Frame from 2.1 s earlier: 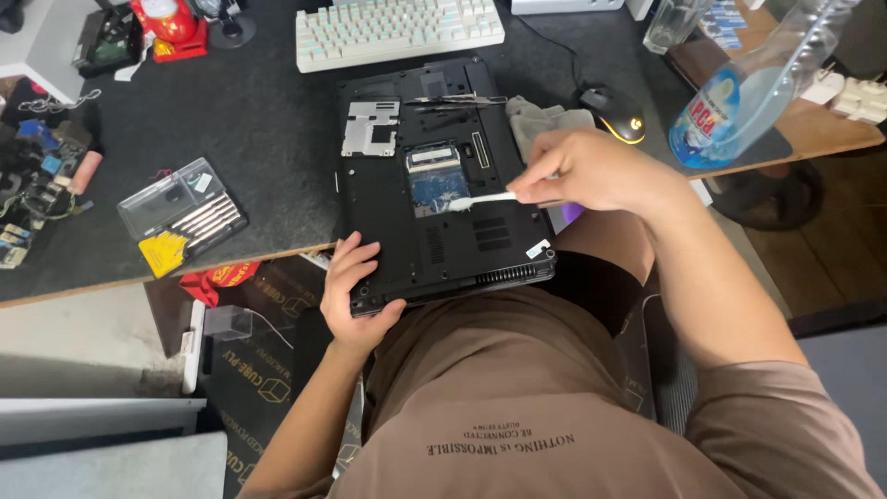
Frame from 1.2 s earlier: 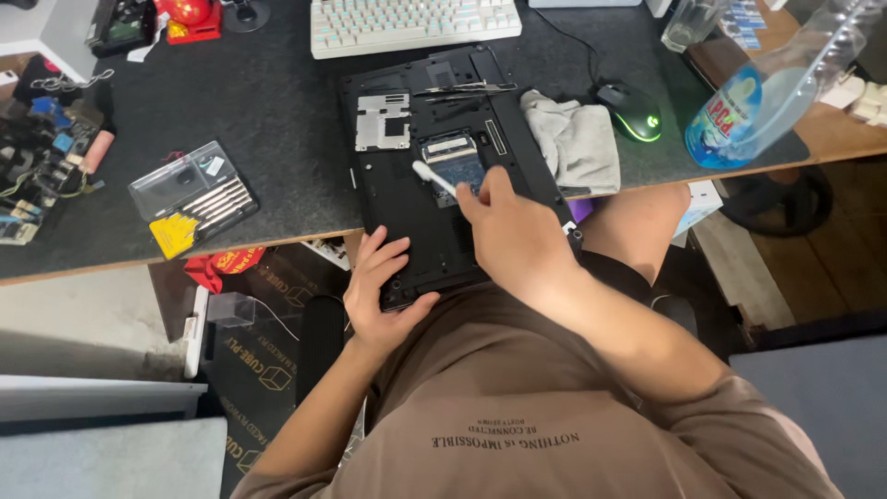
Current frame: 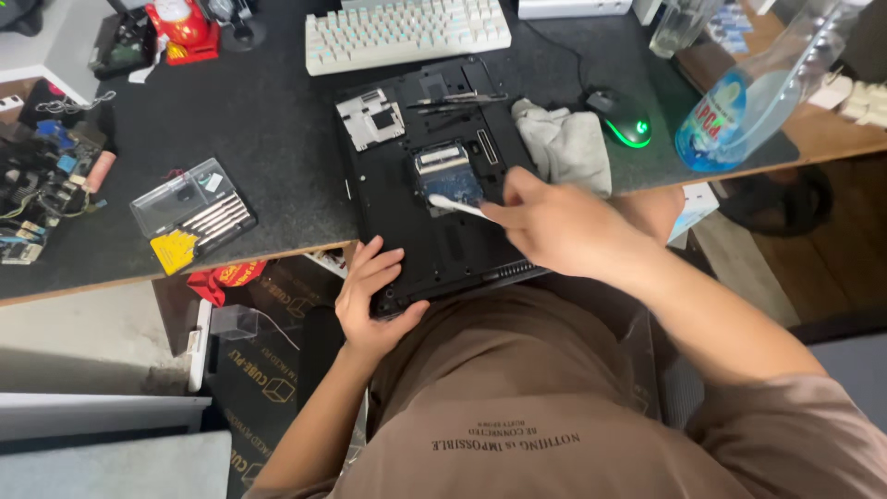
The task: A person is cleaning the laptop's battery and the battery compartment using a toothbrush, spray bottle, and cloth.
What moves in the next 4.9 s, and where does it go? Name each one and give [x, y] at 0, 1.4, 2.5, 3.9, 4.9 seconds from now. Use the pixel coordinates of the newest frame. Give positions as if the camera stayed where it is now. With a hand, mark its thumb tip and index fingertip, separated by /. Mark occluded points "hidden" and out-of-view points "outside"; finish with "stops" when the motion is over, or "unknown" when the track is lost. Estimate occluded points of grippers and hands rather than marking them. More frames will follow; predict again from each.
white toothbrush: [482, 213] [522, 196] [462, 207] [481, 222] [515, 209]
right hand: [510, 228]/[487, 221] [547, 208]/[524, 207] [479, 239]/[469, 219] [500, 239]/[488, 232] [543, 219]/[522, 217]

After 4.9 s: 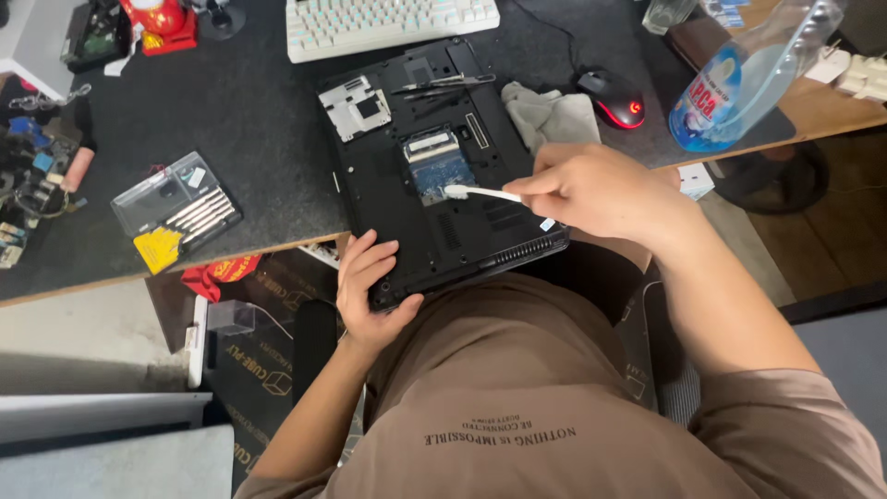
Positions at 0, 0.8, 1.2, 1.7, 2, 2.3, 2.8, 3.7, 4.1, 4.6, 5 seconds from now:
white toothbrush: [507, 195] [499, 186] [513, 192] [473, 148] [490, 146] [483, 158] [502, 171] [448, 200] [450, 200] [474, 186] [486, 187]
right hand: [536, 205]/[514, 203] [517, 199]/[499, 198] [535, 204]/[511, 198] [485, 151]/[474, 153] [508, 152]/[497, 149] [498, 171]/[486, 172] [522, 180]/[504, 183] [482, 231]/[460, 214] [479, 226]/[463, 213] [492, 197]/[474, 193] [506, 201]/[492, 206]

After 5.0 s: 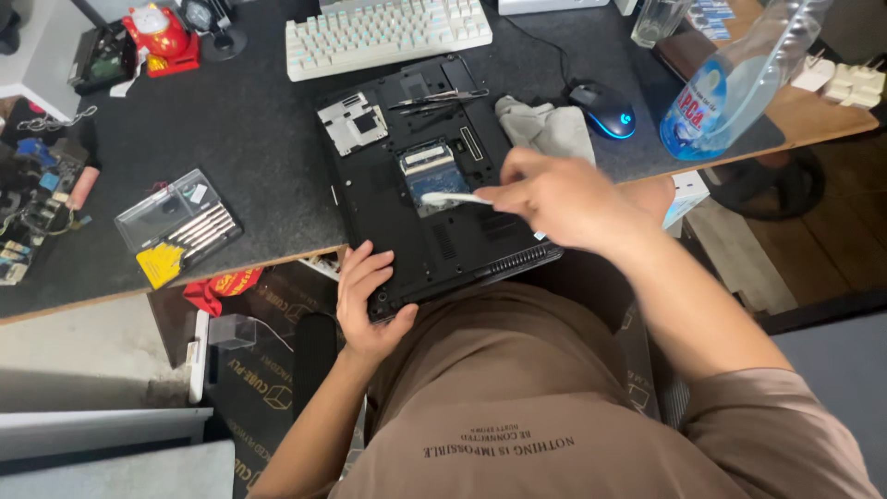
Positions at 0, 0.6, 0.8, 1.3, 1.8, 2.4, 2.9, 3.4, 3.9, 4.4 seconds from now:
white toothbrush: [482, 200] [493, 203] [497, 197] [496, 192] [492, 148] [488, 150] [481, 188] [489, 182] [443, 208] [464, 156]
left hand: [422, 313]/[393, 280] [420, 311]/[393, 279] [420, 310]/[393, 278] [422, 313]/[394, 279] [422, 311]/[395, 279] [425, 311]/[396, 276] [426, 313]/[398, 280] [425, 312]/[397, 279] [450, 311]/[424, 280] [442, 317]/[425, 287]
right hand: [502, 213]/[488, 218] [513, 219]/[497, 215] [516, 212]/[501, 210] [515, 209]/[498, 199] [516, 155]/[505, 153] [518, 154]/[500, 157] [499, 209]/[496, 210] [508, 199]/[497, 196] [463, 238]/[452, 218] [503, 151]/[461, 157]

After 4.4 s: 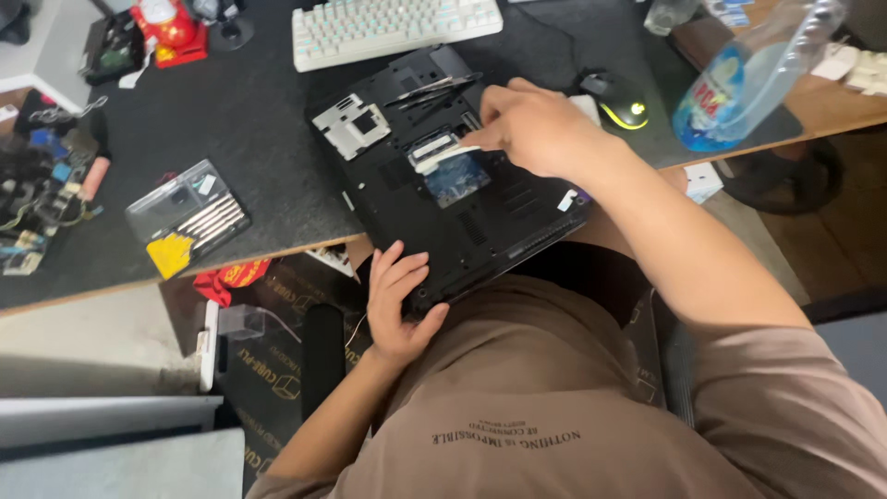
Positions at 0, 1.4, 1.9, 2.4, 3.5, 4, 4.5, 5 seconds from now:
white toothbrush: [468, 147] [544, 180] [519, 200] [466, 230] [510, 186] [508, 200] stops
left hand: [445, 309]/[429, 279] [444, 313]/[427, 278] [447, 313]/[428, 277] [447, 313]/[428, 276] [445, 314]/[427, 276] [418, 311]/[398, 258] stops
right hand: [509, 142]/[465, 148] [558, 266]/[539, 213] [526, 266]/[511, 224] [465, 247]/[466, 242] [517, 227]/[522, 202] [515, 224]/[514, 208] [514, 229]/[517, 213] [515, 229]/[517, 214]

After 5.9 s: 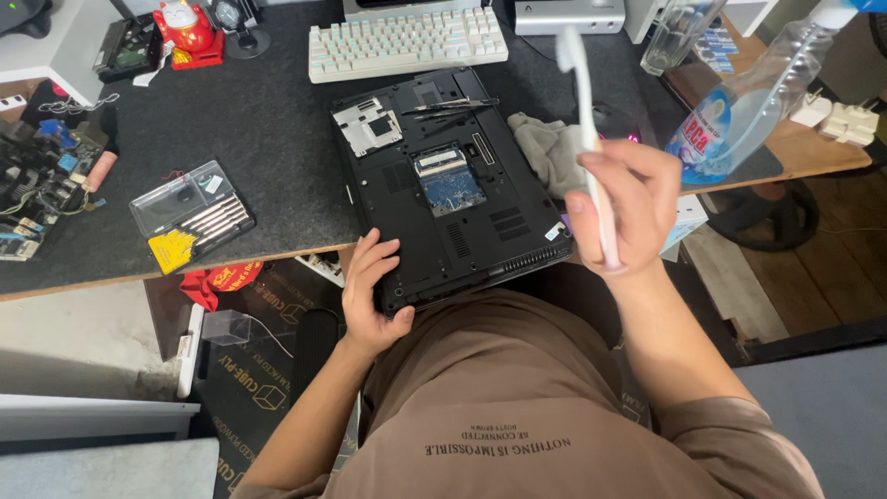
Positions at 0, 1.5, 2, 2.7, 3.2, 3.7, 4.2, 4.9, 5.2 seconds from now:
white toothbrush: [589, 146] [481, 224] [520, 219] [507, 234] [531, 204] [479, 170] [493, 137] [491, 143] [490, 146]
left hand: [420, 317]/[401, 267] [403, 312]/[389, 258] [403, 309]/[388, 257] [403, 313]/[389, 260] [220, 277]/[254, 191] [327, 133]/[367, 134] [77, 143]/[271, 75] [383, 209]/[375, 172] [374, 202]/[366, 176]
right hand: [578, 201]/[585, 161] [483, 246]/[480, 240] [528, 240]/[521, 230] [510, 257]/[501, 248] [534, 223]/[526, 209] [519, 186]/[477, 177] [796, 74]/[657, 25] [491, 170]/[495, 146] [514, 164]/[491, 149]

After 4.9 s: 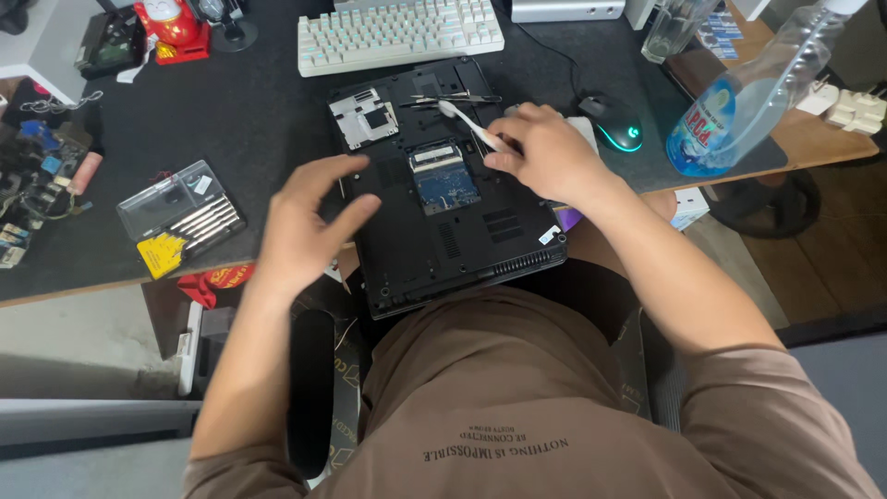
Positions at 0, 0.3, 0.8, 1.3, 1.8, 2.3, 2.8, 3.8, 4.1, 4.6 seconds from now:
white toothbrush: [488, 137] [487, 141] [509, 181] [481, 171] [493, 172] [506, 142] [568, 73] [411, 200] [424, 170] [448, 77]
screwdriver set in clear case: [180, 218] [180, 218] [180, 218] [180, 218] [180, 218] [180, 218] [180, 218] [236, 193] [234, 193] [226, 200]
left hand: [378, 209]/[369, 170] [368, 201]/[360, 174] [365, 197]/[353, 172] [365, 195]/[351, 172] [250, 183]/[303, 140] [336, 115]/[321, 56] [365, 175]/[357, 127] [248, 205]/[212, 184] [227, 200]/[209, 182] [307, 281]/[322, 253]
right hand: [489, 165]/[492, 140] [512, 159]/[489, 144] [516, 191]/[516, 185] [485, 180]/[489, 181] [499, 182]/[503, 176] [518, 160]/[513, 137] [574, 114]/[570, 80] [438, 210]/[423, 192] [458, 184]/[438, 168] [509, 112]/[488, 107]

